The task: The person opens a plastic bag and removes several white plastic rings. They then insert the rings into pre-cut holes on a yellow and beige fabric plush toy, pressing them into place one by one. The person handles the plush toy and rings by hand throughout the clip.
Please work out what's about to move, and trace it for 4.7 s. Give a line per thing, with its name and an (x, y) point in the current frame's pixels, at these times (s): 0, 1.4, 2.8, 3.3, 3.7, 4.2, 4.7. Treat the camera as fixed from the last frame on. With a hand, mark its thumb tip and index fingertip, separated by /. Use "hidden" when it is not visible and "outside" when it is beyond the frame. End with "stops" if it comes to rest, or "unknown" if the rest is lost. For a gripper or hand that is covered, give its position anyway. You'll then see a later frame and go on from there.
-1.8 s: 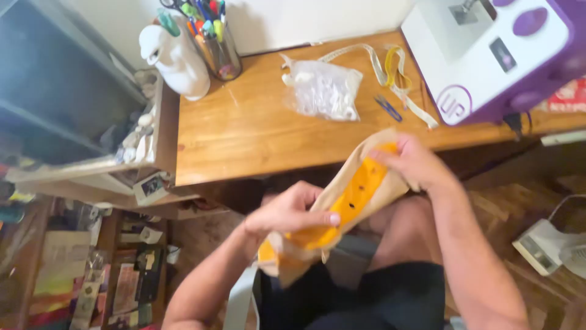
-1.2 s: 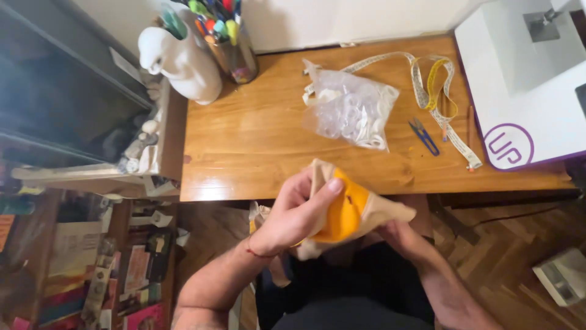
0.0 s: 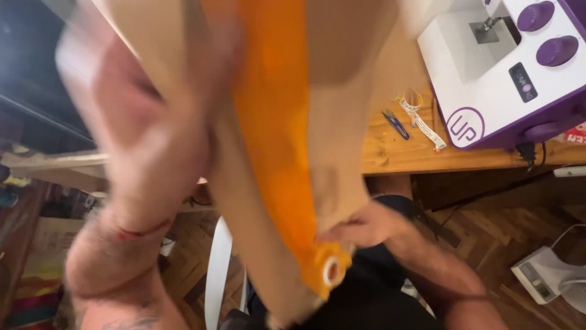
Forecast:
yellow and beige fabric plush toy: (275, 138) (260, 234) (284, 226) stops
clear plastic ring: hidden hidden hidden hidden (279, 124) (261, 123) (261, 123)
left hand: (235, 38)/(210, 61) (194, 268)/(178, 275) (316, 128)/(305, 139) (294, 120)/(297, 118) (271, 135)/(265, 125) (310, 142)/(304, 134) (329, 138)/(318, 139)
right hand: (323, 238)/(310, 233) (291, 242)/(289, 239) (352, 132)/(355, 121) (357, 125)/(361, 118) (361, 128)/(364, 121) (351, 136)/(356, 121) (352, 135)/(354, 130)

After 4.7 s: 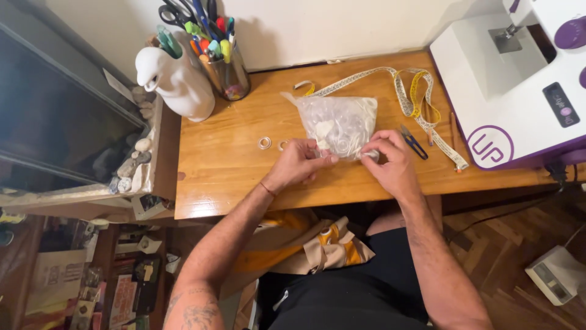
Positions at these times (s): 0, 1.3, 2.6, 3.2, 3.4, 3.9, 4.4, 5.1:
clear plastic bag of rings: (337, 125) (324, 129) (330, 135) (325, 139) (323, 141) (331, 135) (360, 123) (318, 149)
white plastic ring: hidden hidden hidden hidden hidden (296, 156) (271, 156) (258, 162)
white plastic ring: hidden hidden hidden hidden hidden (297, 161) (273, 159) (263, 163)
white plastic ring: hidden hidden hidden hidden hidden (298, 166) (276, 163) (266, 164)
left hand: (338, 162)/(326, 162) (341, 169)/(335, 174) (348, 176)/(332, 179) (327, 182)/(306, 174) (319, 180)/(301, 174) (305, 177)/(298, 169) (281, 170)/(269, 159) (263, 173)/(259, 170)
right hand: (361, 155)/(365, 151) (364, 150)/(368, 148) (347, 170)/(348, 153) (349, 162)/(350, 154) (351, 158)/(353, 151) (372, 136)/(373, 133) (407, 114)/(406, 105) (329, 161)/(326, 149)

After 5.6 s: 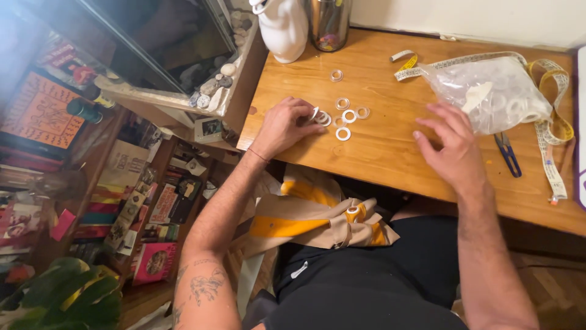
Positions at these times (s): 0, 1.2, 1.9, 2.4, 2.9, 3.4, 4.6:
yellow and beige fabric plush toy: (316, 216) (298, 214) (307, 211) (302, 211) (299, 218) (307, 208) (331, 234)
clear plastic ring: (339, 122) (339, 122) (339, 122) (341, 117) (289, 207) hidden (333, 256)
white plastic ring: (314, 114) (302, 112) stops
left hand: (322, 130)/(313, 120) (268, 215)/(268, 198) (276, 209)/(277, 197) (275, 197)/(279, 187) (288, 212)/(293, 186) (297, 222)/(298, 199) (304, 274)/(318, 263)
right hand: (416, 133)/(418, 120) (286, 209)/(282, 188) (345, 125)/(350, 120) (335, 117)/(339, 114) (287, 217)/(288, 204) (301, 214)/(306, 192) (340, 260)/(343, 254)

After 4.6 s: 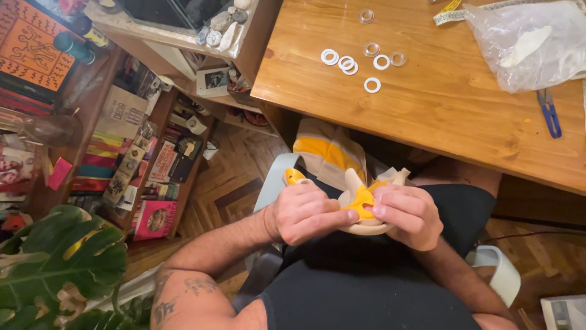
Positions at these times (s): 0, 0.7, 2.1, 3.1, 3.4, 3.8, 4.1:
yellow and beige fabric plush toy: (353, 191) (351, 184) (369, 185) (375, 198) (377, 193) (371, 183) (371, 184)
clear plastic ring: (366, 208) (365, 201) (386, 197) (392, 211) (393, 205) (387, 189) (385, 186)
left hand: (342, 223)/(354, 213) (345, 217)/(359, 213) (369, 206)/(380, 201) (365, 228)/(364, 224) (365, 219)/(381, 209) (366, 210)/(379, 206) (373, 215)/(384, 210)
right hand: (370, 214)/(374, 207) (373, 204)/(378, 204) (396, 211)/(395, 207) (415, 233)/(411, 219) (410, 225)/(410, 216) (405, 206)/(399, 200) (408, 208)/(402, 205)

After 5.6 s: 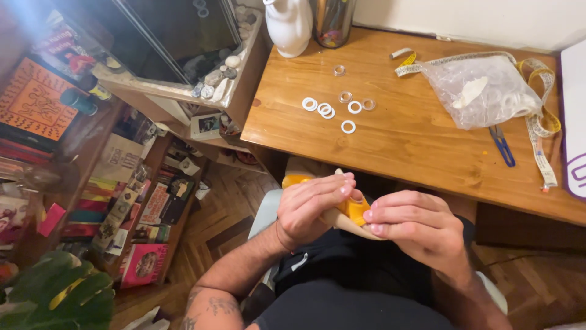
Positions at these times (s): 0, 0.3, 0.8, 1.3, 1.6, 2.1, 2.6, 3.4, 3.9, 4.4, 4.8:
yellow and beige fabric plush toy: (348, 211) (352, 211) (365, 210) (387, 193) (400, 205) (409, 240) (390, 311) outside outside (457, 172) (456, 129)
clear plastic ring: (356, 196) (357, 199) (370, 204) (415, 187) (428, 196) (424, 220) hidden hidden hidden hidden hidden
white plastic ring: (348, 126) (348, 126) (348, 126) (348, 126) (348, 128) (407, 200) (409, 297) outside outside (504, 126) (495, 79)
left hand: (342, 198)/(349, 189) (353, 204)/(351, 197) (345, 228)/(363, 207) (342, 133)/(342, 127) (350, 135)/(345, 132) (391, 192)/(394, 190) (399, 271)/(401, 258) outside outside (472, 148)/(485, 143) (481, 154)/(472, 95)
right hand: (383, 229)/(371, 230) (382, 219)/(376, 213) (374, 210)/(374, 201) (413, 183)/(419, 187) (421, 190)/(438, 199) (418, 223)/(437, 221) (403, 279)/(421, 276) outside (420, 301)/(429, 284) (478, 140)/(477, 137) (460, 114)/(471, 105)

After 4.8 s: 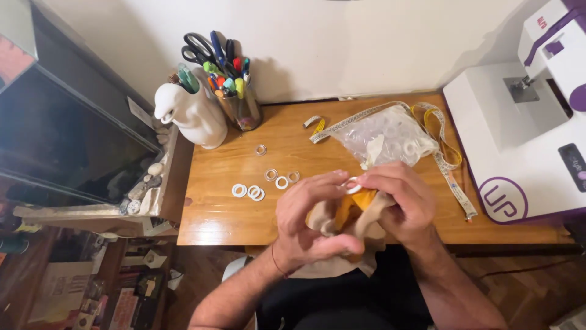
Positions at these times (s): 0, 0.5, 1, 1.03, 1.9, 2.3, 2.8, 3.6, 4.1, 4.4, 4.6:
yellow and beige fabric plush toy: (348, 220) (348, 222) (344, 213) (345, 211) (330, 206) (334, 220) (341, 211) (345, 217) (344, 221) (349, 227) (351, 227)
white plastic ring: (353, 185) (354, 166) (343, 171) (344, 169) (336, 174) (345, 203) (338, 197) (339, 198) (341, 204) (344, 213) (345, 214)
left hand: (368, 250)/(347, 192) (349, 204)/(325, 188) (351, 173)/(342, 179) (349, 171)/(341, 176) (337, 178)/(327, 166) (344, 202)/(346, 186) (344, 198)/(340, 142) (342, 201)/(333, 160) (344, 194)/(339, 200) (343, 207)/(341, 211) (345, 210)/(343, 212)
right hand: (352, 199)/(362, 184) (353, 164)/(363, 162) (349, 173)/(350, 171) (349, 173)/(350, 171) (367, 194)/(369, 181) (360, 175)/(347, 117) (344, 200)/(337, 181) (343, 196)/(346, 189) (345, 198)/(344, 194) (347, 207)/(349, 201) (347, 210)/(350, 201)

